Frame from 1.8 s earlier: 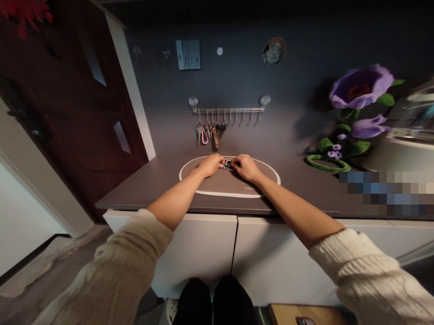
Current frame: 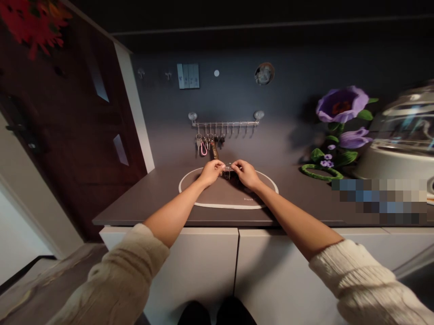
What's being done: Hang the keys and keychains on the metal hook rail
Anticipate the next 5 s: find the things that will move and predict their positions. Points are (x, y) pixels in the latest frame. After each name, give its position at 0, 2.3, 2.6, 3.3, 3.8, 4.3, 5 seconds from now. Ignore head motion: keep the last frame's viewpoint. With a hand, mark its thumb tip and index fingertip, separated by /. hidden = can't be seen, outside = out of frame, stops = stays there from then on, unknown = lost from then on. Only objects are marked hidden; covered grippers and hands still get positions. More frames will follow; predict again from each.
small silver keys on ring: (228, 171) hidden (226, 142) stops

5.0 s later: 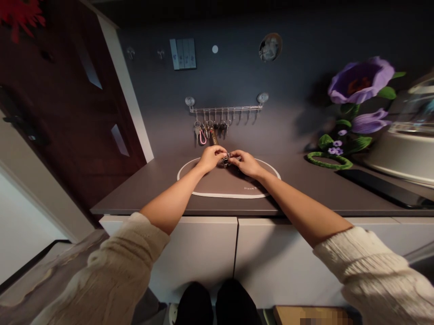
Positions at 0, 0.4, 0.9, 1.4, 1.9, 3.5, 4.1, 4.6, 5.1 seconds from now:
long bunch of metal keys: (226, 160) (226, 159) (224, 157) (227, 157) (230, 156) (234, 132) stops
left hand: (226, 154)/(227, 153) (226, 152)/(227, 151) (224, 148)/(222, 148) (228, 149)/(225, 149) (229, 149)/(227, 149) (228, 158)/(229, 162) (228, 158)/(229, 161) (227, 158)/(228, 160) (230, 162)/(233, 162)
right hand: (230, 159)/(228, 157) (233, 154)/(232, 153) (232, 157)/(229, 153) (232, 153)/(231, 153) (235, 149)/(234, 151) (238, 119)/(237, 122) unknown

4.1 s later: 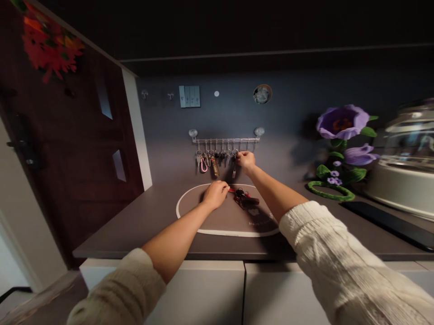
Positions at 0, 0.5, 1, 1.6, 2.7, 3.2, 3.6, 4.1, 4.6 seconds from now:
black keys with brown leather fob: (250, 200) (250, 200) (250, 200) (239, 203) (235, 198) (228, 193) (220, 190) (222, 189) (235, 195)
left hand: (228, 187)/(229, 191) (227, 187)/(228, 190) (230, 191)/(233, 192) (233, 199)/(237, 198) (229, 189)/(231, 192) (220, 180)/(223, 181) (212, 176)/(217, 175) (216, 176)/(220, 174) (234, 184)/(238, 184)

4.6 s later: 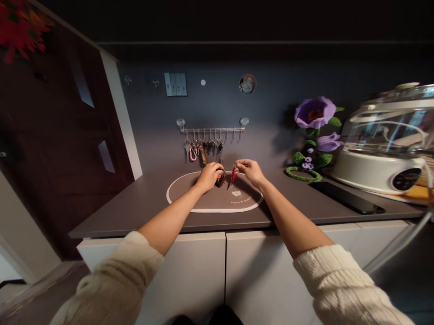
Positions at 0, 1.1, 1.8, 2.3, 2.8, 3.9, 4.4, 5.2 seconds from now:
keys with red fob: (233, 176) (238, 153) (228, 146) (229, 148) stops
left hand: (220, 170)/(224, 170) (223, 178)/(229, 176) (221, 173)/(226, 172) (221, 171)/(225, 170) (220, 170)/(222, 168) (213, 165)/(214, 161) (213, 162)/(214, 159) (221, 165)/(221, 166)
right hand: (235, 164)/(236, 163) (238, 142)/(238, 141) (232, 136)/(231, 134) (232, 140)/(231, 139) (231, 147)/(230, 144) (217, 173)/(217, 172) (219, 168)/(219, 170) (224, 165)/(222, 165)

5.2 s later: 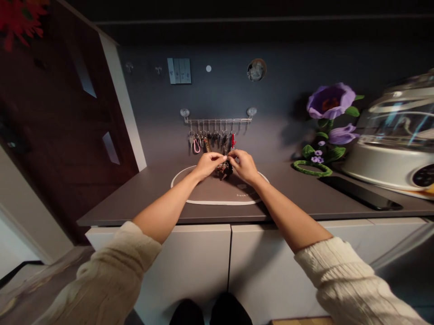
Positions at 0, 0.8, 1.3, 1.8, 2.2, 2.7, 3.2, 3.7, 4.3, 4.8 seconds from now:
black keys with brown leather fob: (226, 169) (229, 164) (242, 152) (244, 143) (241, 141) stops
left hand: (227, 158)/(227, 159) (227, 156)/(226, 155) (224, 162)/(226, 165) (223, 163)/(226, 166) (224, 162)/(225, 166) (221, 161)/(223, 165) (218, 160)/(219, 163) (214, 160)/(216, 162) (213, 166)/(215, 167) (213, 167)/(215, 168)
right hand: (230, 158)/(227, 158) (231, 152)/(231, 154) (245, 136)/(244, 140) (247, 125)/(245, 130) (246, 127)/(243, 131) (246, 131)/(243, 134) (247, 132)/(245, 134) (242, 143)/(241, 142) (221, 168)/(221, 166) (221, 169)/(219, 170)

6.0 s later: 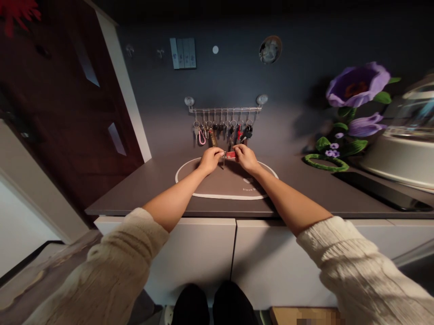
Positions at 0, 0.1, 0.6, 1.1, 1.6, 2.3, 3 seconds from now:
key with orange-red tag: (229, 156) (228, 156) (226, 157) (228, 157) (235, 154) (263, 130) (260, 129)
left hand: (222, 153)/(225, 154) (222, 152)/(225, 153) (223, 149)/(224, 151) (227, 150)/(227, 151) (228, 153)/(228, 156) (232, 163)/(232, 168) (233, 163)/(233, 167)
right hand: (236, 147)/(232, 148) (235, 149)/(231, 150) (228, 155)/(226, 154) (228, 151)/(229, 152) (236, 147)/(237, 149) (265, 120)/(265, 123) (259, 123)/(260, 124)

